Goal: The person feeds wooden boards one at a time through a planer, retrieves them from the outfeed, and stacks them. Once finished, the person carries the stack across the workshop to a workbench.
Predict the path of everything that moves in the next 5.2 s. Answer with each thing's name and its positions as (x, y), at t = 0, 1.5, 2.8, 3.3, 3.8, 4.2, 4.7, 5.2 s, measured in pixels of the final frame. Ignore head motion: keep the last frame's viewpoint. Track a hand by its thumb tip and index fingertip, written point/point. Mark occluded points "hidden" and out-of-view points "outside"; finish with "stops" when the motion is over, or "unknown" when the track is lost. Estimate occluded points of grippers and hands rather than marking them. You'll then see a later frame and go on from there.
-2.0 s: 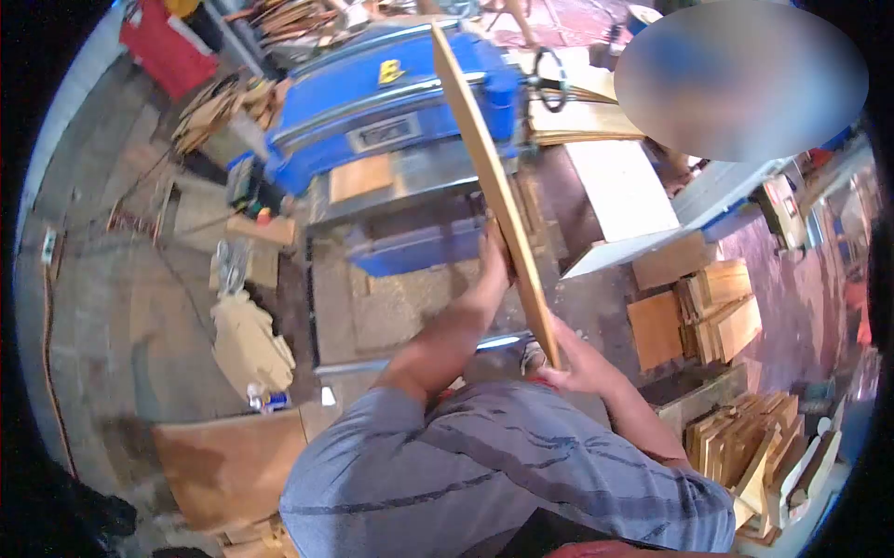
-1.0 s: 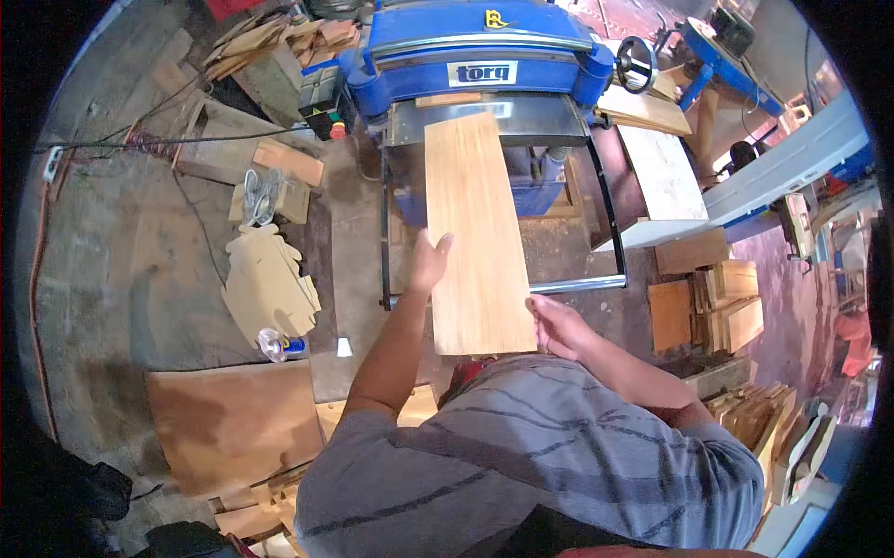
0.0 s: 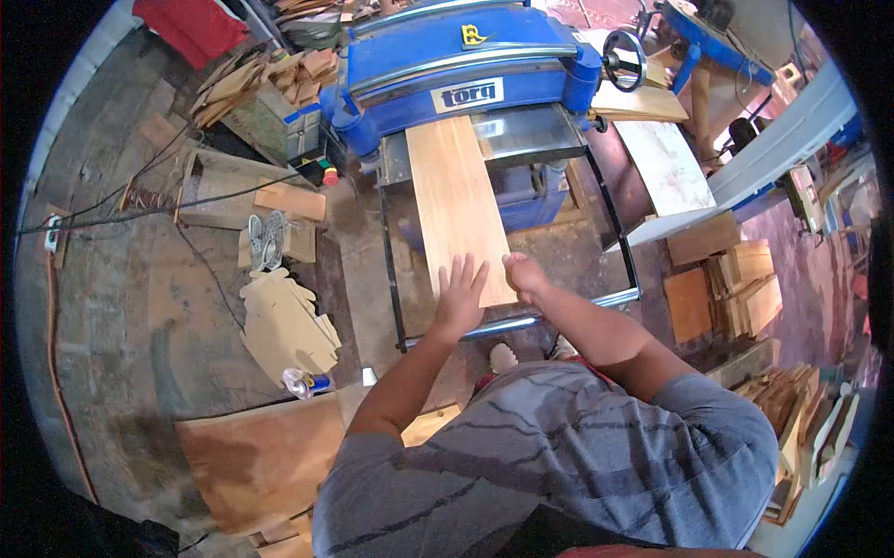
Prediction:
pale wooden board: (458, 206) (452, 179) (429, 157) (429, 157) (429, 157) (429, 157) (429, 157) hidden
reddish wooden board: (449, 133) (449, 133) (449, 133) (449, 133) (449, 133) (449, 133) (449, 133) (599, 63)
left hand: (484, 308)/(486, 263) (458, 252)/(473, 200) (613, 214)/(584, 197) (602, 166)/(576, 156) (587, 173)/(562, 170) (655, 165)/(640, 142) (629, 110)/(615, 100) (599, 110)/(584, 109)
right hand: (502, 254)/(501, 263) (577, 322)/(583, 304) (723, 278)/(720, 273) (714, 289)/(711, 285) (710, 201)/(708, 205) (717, 88)/(705, 88) (681, 110)/(680, 113) (650, 72)/(653, 82)

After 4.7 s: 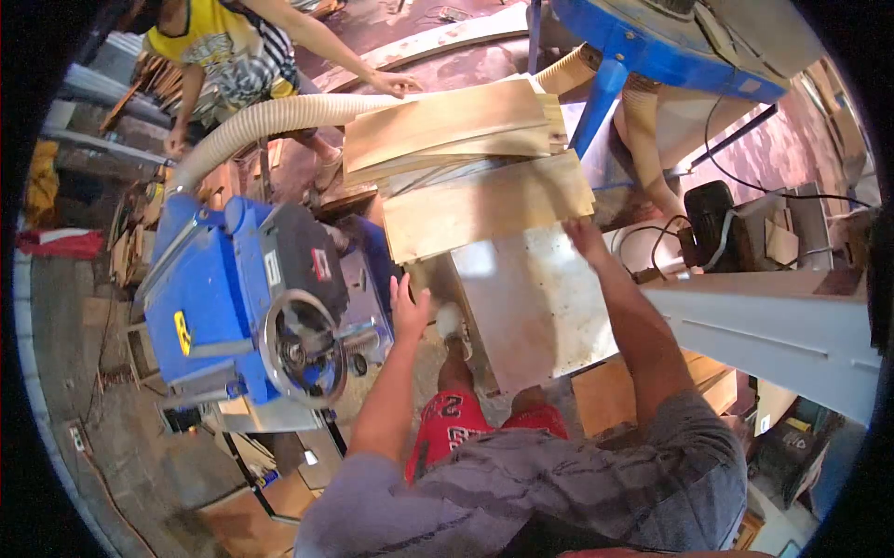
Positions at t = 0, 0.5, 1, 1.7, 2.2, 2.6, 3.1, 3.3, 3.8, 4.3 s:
reddish wooden board: (444, 121) (437, 125) (431, 122) (522, 218) (497, 200) (510, 205) (475, 204) (475, 207) (479, 218) (483, 225)
stack of thin wooden boards: (486, 206) (486, 206) (486, 206) (486, 206) (486, 206) (486, 206) (482, 242) (481, 242) (482, 227) (485, 229)
left hand: (426, 294)/(406, 275) (401, 274)/(386, 269) (405, 261)/(391, 255) (384, 246)/(376, 243) (389, 216)/(388, 216) (389, 224)/(389, 223) (394, 223)/(387, 214) (393, 236)/(384, 225) (382, 233)/(391, 234) (380, 230)/(397, 230)
right hand: (566, 223)/(567, 222) (533, 119)/(544, 132) (526, 123)/(543, 136) (633, 263)/(634, 260) (598, 224)/(599, 215) (617, 216)/(617, 211) (568, 186)/(578, 172) (574, 187)/(581, 173) (583, 184)/(587, 179) (586, 186)/(580, 190)

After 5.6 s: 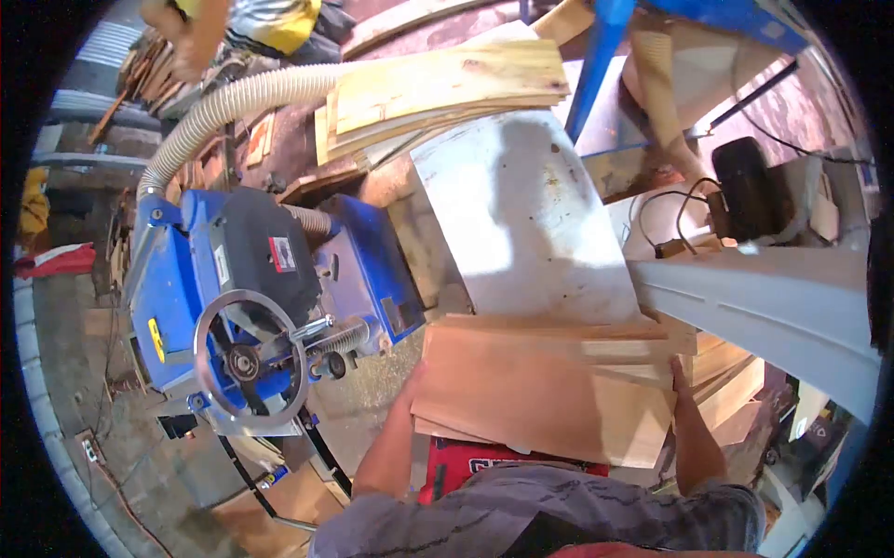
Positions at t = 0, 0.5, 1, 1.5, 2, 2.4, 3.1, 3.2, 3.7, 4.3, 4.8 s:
reddish wooden board: (538, 393) (566, 498) outside outside outside outside outside (767, 557) hidden hidden hidden
stack of thin wooden boards: (542, 385) (575, 478) outside outside outside outside outside outside hidden hidden hidden
left hand: (424, 361)/(439, 361) (422, 403)/(454, 379) outside/(494, 553) outside outside outside unknown
right hand: (682, 355)/(657, 356) (686, 518)/(668, 494) outside outside outside outside outside unknown

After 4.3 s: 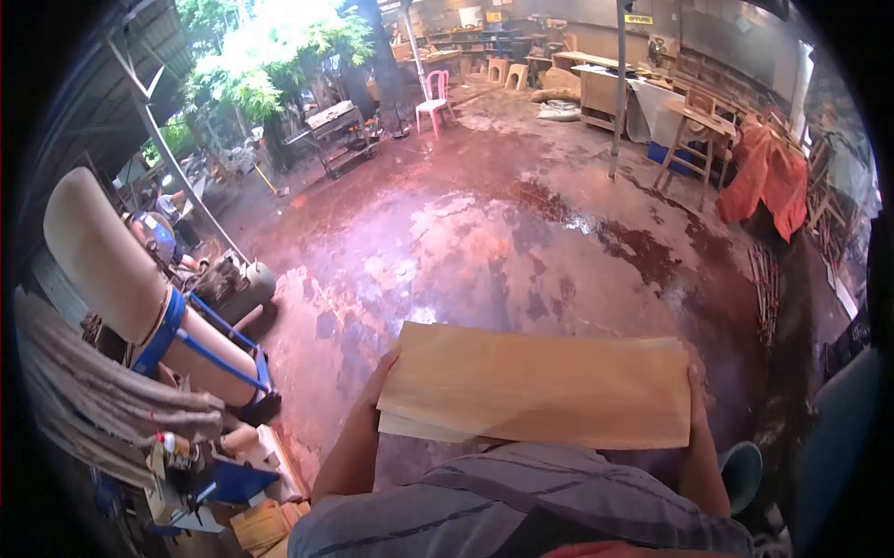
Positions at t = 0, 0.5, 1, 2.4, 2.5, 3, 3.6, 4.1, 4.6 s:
reddish wooden board: (538, 388) (549, 172) (542, 119) (514, 63) (510, 61) (501, 56) (482, 54) (476, 51) (464, 51)
stack of thin wooden boards: (538, 388) (549, 173) (542, 119) (514, 63) (510, 61) (502, 56) (482, 54) (476, 51) (464, 51)
left hand: (396, 349)/(416, 350) (462, 169)/(470, 178) (490, 106)/(495, 114) (489, 60)/(489, 65) (486, 60)/(487, 64) (482, 54)/(483, 58) (464, 55)/(466, 58) (460, 52)/(461, 55) (449, 53)/(450, 55)
right hand: (696, 364)/(665, 360) (625, 150)/(611, 159) unknown

